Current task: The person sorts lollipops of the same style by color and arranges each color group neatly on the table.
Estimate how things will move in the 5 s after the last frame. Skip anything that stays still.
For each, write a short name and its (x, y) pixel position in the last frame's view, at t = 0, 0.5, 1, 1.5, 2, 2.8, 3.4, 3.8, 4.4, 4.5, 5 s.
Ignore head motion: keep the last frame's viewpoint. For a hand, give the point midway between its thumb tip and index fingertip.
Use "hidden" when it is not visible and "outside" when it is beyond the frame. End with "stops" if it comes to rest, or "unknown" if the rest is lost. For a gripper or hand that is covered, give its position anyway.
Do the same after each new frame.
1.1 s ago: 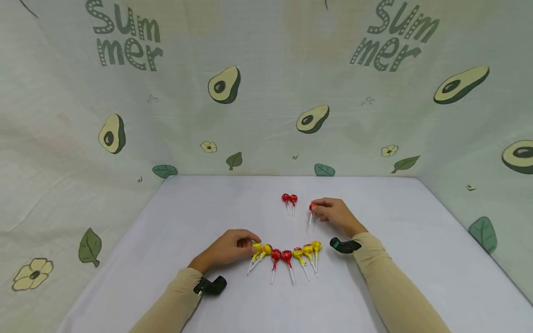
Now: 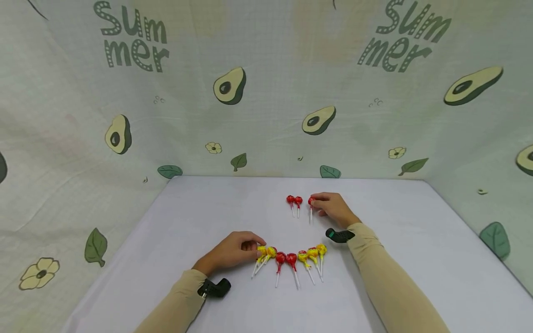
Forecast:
right hand: (313, 202) (312, 200) (309, 199) (308, 199) (309, 198) (311, 199) (318, 207) (322, 215) (323, 227) (324, 229) (325, 237)

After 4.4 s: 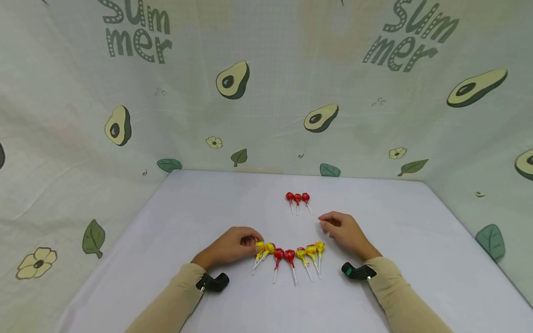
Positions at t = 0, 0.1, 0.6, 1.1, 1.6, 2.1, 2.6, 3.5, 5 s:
yellow lollipop: (259, 253) (259, 253) (259, 253) (259, 253) (259, 253) (257, 248) (256, 239) (274, 225) (292, 221)
left hand: (262, 250) (262, 251) (262, 250) (263, 250) (262, 249) (259, 242) (258, 233) (278, 219) (294, 216)
right hand: (323, 225) (324, 226) (325, 235) (324, 242) (324, 247) stops

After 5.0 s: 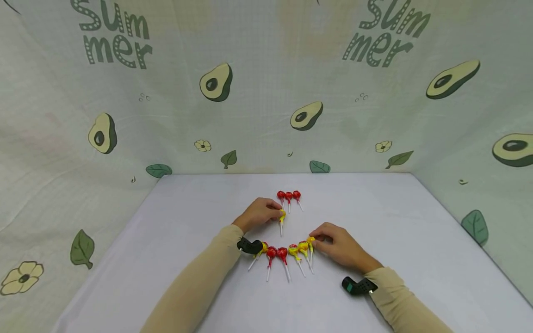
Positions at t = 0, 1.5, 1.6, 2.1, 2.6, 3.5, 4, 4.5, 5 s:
left hand: (284, 214) (288, 214) (287, 214) (286, 214) (286, 214) (274, 219) (270, 233) (267, 242) (263, 245)

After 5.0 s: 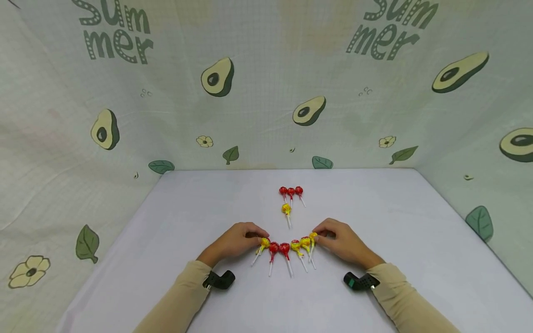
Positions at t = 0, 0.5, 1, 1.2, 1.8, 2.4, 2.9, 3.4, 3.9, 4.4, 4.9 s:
yellow lollipop: (312, 243) (314, 244) (315, 242) (316, 241) (318, 231) (317, 220) (312, 217) (306, 216) (301, 215) (301, 215) (297, 214)
right hand: (317, 239) (316, 239) (319, 238) (320, 237) (320, 228) (320, 217) (314, 212) (308, 211) (302, 209) (302, 209) (298, 210)

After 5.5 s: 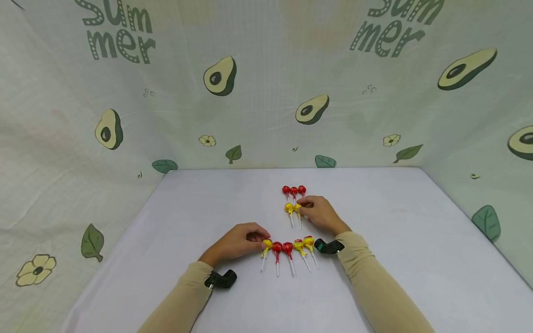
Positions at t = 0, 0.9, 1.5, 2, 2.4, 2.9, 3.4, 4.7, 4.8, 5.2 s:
yellow lollipop: (266, 249) (266, 249) (266, 249) (266, 250) (264, 247) (264, 243) (264, 242) (261, 239) stops
left hand: (268, 246) (269, 246) (269, 248) (269, 247) (267, 244) (267, 238) (268, 237) (264, 233) stops
right hand: (300, 209) (300, 210) (305, 209) (310, 215) (314, 223) (315, 226) (314, 237) (313, 243) stops

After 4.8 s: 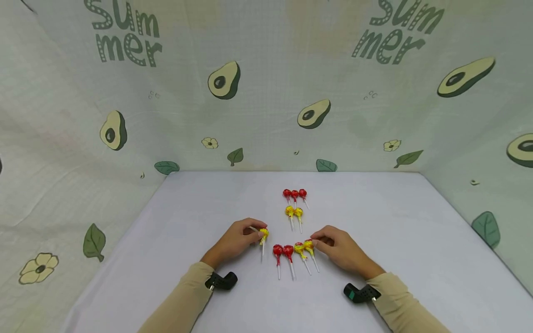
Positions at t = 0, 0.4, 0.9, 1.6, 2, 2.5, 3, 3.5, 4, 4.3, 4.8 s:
yellow lollipop: (263, 240) (260, 240) (259, 238) (270, 223) (275, 220) (278, 218) stops
left hand: (266, 234) (265, 234) (266, 233) (276, 218) (279, 213) stops

